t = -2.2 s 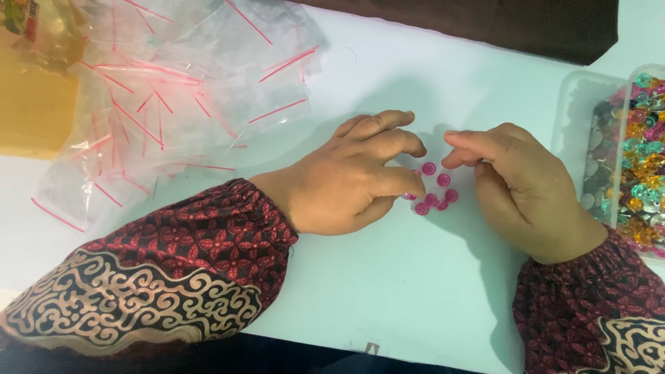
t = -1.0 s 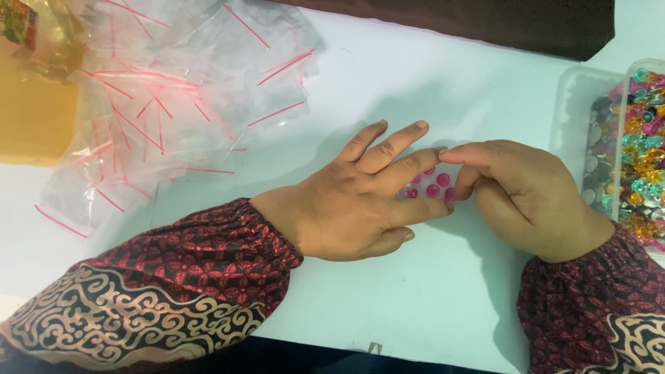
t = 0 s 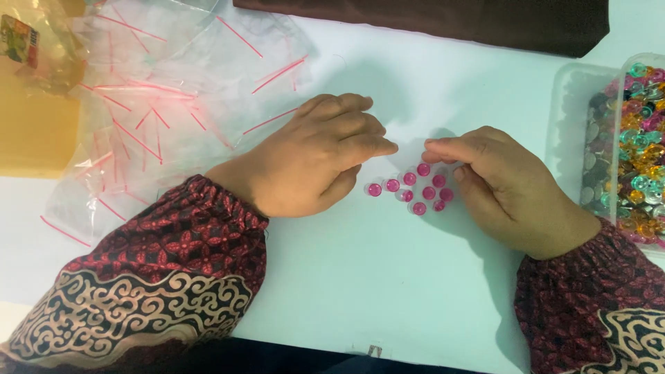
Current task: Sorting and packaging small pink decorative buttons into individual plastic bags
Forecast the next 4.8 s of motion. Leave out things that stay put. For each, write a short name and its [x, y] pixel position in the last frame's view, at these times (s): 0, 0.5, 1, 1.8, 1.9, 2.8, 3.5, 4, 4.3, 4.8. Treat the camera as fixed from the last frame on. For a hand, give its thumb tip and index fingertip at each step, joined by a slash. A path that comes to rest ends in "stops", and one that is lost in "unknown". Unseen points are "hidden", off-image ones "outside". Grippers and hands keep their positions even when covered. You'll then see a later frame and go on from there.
bunch of small pink buttons: [419, 188] [418, 188] [415, 192] [410, 206] stops
small clear zip bag with red seal: hidden hidden hidden hidden hidden [269, 53] [285, 74] [423, 144] [444, 138] [437, 143]
left hand: [349, 163]/[391, 149] [368, 175]/[386, 171] [390, 189]/[401, 191] [390, 197]/[406, 184] [389, 194]/[406, 185] [235, 64]/[227, 52] [262, 59]/[261, 61] [396, 164]/[385, 91] [375, 138]/[368, 137] [362, 131]/[362, 132]
right hand: [461, 168]/[428, 145] [458, 170]/[422, 143] [443, 174]/[413, 154] [430, 194]/[408, 170] [436, 187]/[415, 160] [428, 121]/[411, 108] [460, 161]/[458, 146] [469, 164]/[469, 166] [484, 148]/[475, 155] [470, 155]/[472, 162]

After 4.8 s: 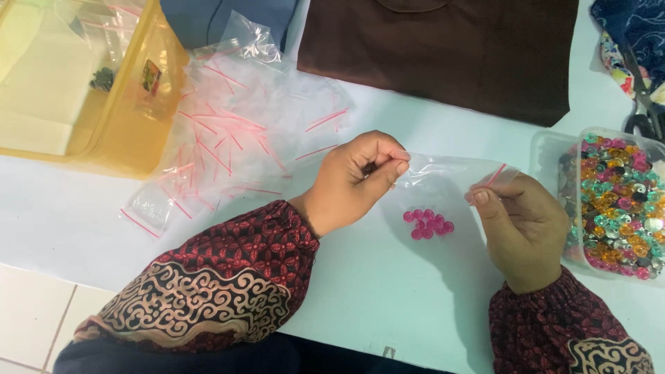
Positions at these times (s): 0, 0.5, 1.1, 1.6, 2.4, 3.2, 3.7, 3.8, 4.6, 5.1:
small clear zip bag with red seal: [453, 180] [454, 188] [440, 204] [431, 204] [437, 215] [430, 217] [432, 217] [431, 219] [452, 195] [431, 189]
left hand: [401, 165]/[401, 165] [438, 212]/[448, 163] [456, 227]/[459, 168] [443, 228]/[445, 167] [440, 231]/[451, 180] [444, 237]/[450, 190] [445, 237]/[451, 194] [444, 243]/[452, 192] [444, 240]/[439, 224] [449, 235]/[455, 231]
right hand: [478, 190]/[479, 195] [473, 198]/[469, 202] [456, 216]/[449, 215] [452, 218]/[448, 206] [456, 215]/[450, 220] [441, 225]/[453, 235] [443, 233]/[454, 239] [444, 232]/[453, 238] [436, 235]/[448, 240] [454, 230]/[465, 229]

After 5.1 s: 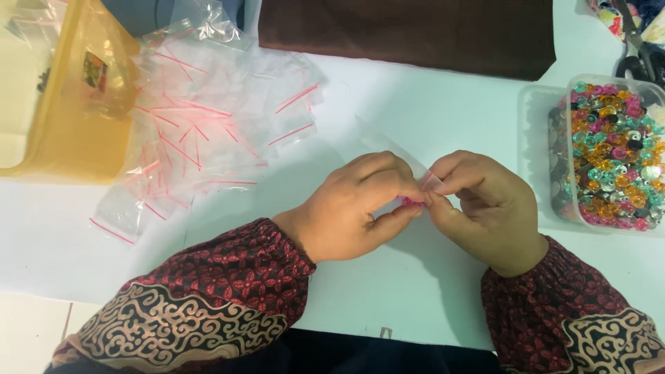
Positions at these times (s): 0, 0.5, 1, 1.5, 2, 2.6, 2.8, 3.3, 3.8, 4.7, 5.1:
bunch of small pink buttons: [412, 203] [412, 203] [412, 203] [412, 203] [412, 203] [412, 203] [412, 203] [404, 201] [403, 206] [389, 211] [396, 217]
small clear zip bag with red seal: [400, 158] [418, 174] [410, 162] [420, 180] [417, 194] [363, 130] [313, 88] [373, 154] [384, 166] [373, 163] [385, 171]
left hand: [419, 204]/[424, 199] [416, 204]/[405, 188] [394, 186]/[399, 185] [424, 207]/[429, 175] [428, 189]/[432, 163] [383, 154]/[363, 97] [337, 100]/[310, 53] [390, 186]/[387, 121] [394, 197]/[394, 133] [389, 188]/[380, 118] [398, 201]/[396, 135]
right hand: [428, 198]/[437, 196] [417, 209]/[426, 201] [427, 192]/[433, 187] [444, 181]/[444, 177] [432, 190]/[445, 187] [422, 221]/[420, 191] [425, 212]/[422, 180] [431, 205]/[427, 198] [435, 197]/[421, 194] [418, 210]/[400, 193] [416, 208]/[408, 204]

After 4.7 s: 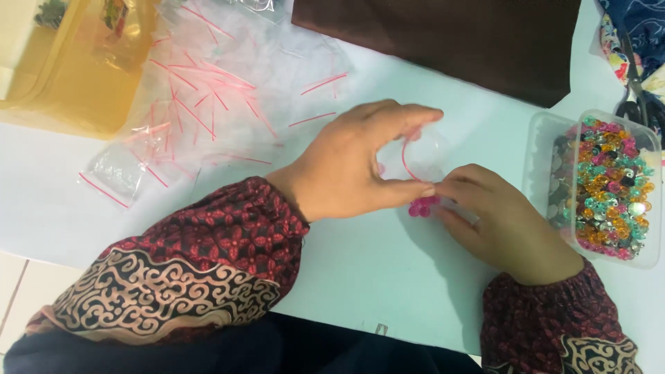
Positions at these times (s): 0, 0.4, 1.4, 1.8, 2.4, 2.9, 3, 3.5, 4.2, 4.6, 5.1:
bunch of small pink buttons: [422, 206] [422, 213] [423, 211] [423, 211] [423, 211] [423, 211] [423, 211] [413, 209] [373, 152] [368, 157] [356, 148]
small clear zip bag with red seal: [415, 156] [418, 166] [419, 176] [407, 140] [419, 180] [405, 142] [392, 120] [406, 160] [398, 136] [399, 146] [410, 165]
small pink button: hidden hidden hidden hidden [476, 204] [410, 66] stops
left hand: [425, 182]/[432, 111] [426, 197]/[437, 132] [433, 212]/[448, 144] [421, 178]/[428, 107] [424, 215]/[446, 152] [421, 178]/[429, 115] [410, 151]/[409, 89] [419, 193]/[433, 132] [416, 170]/[421, 107] [410, 177]/[422, 119] [417, 196]/[432, 140]
right hand: [438, 210]/[424, 190] [432, 208]/[425, 204] [463, 202]/[464, 204] [418, 228]/[423, 193] [474, 198]/[482, 195] [466, 192]/[466, 194] [444, 195]/[443, 190] [417, 216]/[416, 210] [456, 190]/[458, 176] [420, 202]/[386, 191] [470, 174]/[468, 185]

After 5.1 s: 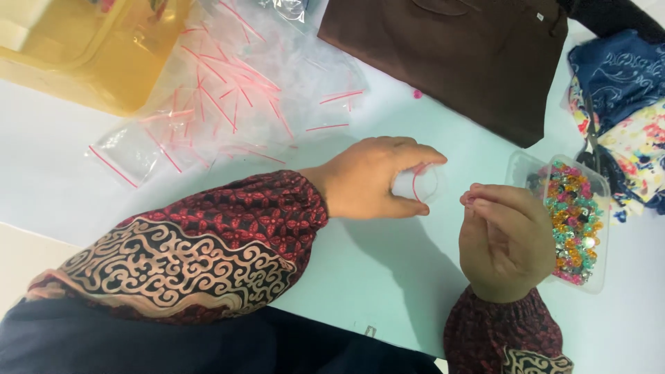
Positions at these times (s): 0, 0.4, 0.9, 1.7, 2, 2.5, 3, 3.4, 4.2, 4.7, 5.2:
bunch of small pink buttons: [397, 165] [392, 158] [385, 148] [411, 177] [422, 189] [428, 192] [435, 182] [432, 180] [425, 182] [420, 185] [418, 176]
small clear zip bag with red seal: [420, 183] [415, 150] [407, 135] [413, 147] [444, 148] [436, 164] [446, 148] [443, 150] [434, 150] [436, 158] [419, 175]
left hand: [423, 211]/[442, 164] [430, 175]/[432, 125] [427, 165]/[429, 103] [432, 173]/[424, 116] [431, 173]/[419, 108] [418, 162]/[423, 163] [419, 183]/[427, 166] [408, 168]/[423, 150] [401, 165]/[416, 152] [399, 166]/[415, 150] [385, 165]/[393, 163]
right hand: [476, 197]/[477, 206] [475, 107]/[462, 102] [433, 98]/[434, 86] [391, 187]/[418, 155] [428, 171]/[423, 172] [438, 180]/[442, 170] [426, 183]/[446, 157] [422, 182]/[444, 156] [434, 176]/[447, 154] [429, 180]/[445, 164] [428, 180]/[432, 181]

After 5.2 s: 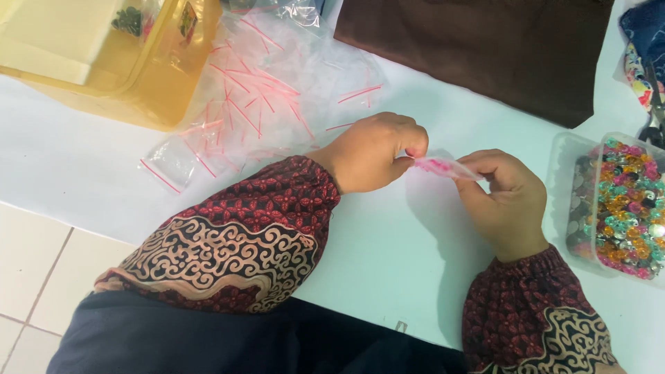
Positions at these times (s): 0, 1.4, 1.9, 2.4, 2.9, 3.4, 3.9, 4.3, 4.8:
bunch of small pink buttons: [436, 166] [432, 180] stops
small clear zip bag with red seal: [445, 167] [431, 205] stops
left hand: [409, 160]/[417, 157] [431, 187]/[422, 183] [407, 171]/[417, 169] [410, 206]/[424, 167] [414, 205]/[430, 189] [406, 216]/[408, 202] [408, 211]/[431, 185] [413, 208]/[428, 179] [416, 203]/[420, 186]
right hand: [456, 172]/[459, 173] [458, 179]/[436, 174] [453, 191]/[445, 175] [450, 192]/[430, 187] [466, 188]/[448, 185] [442, 202]/[445, 183] [442, 194]/[436, 179] [444, 196]/[436, 174] [448, 197]/[436, 177]

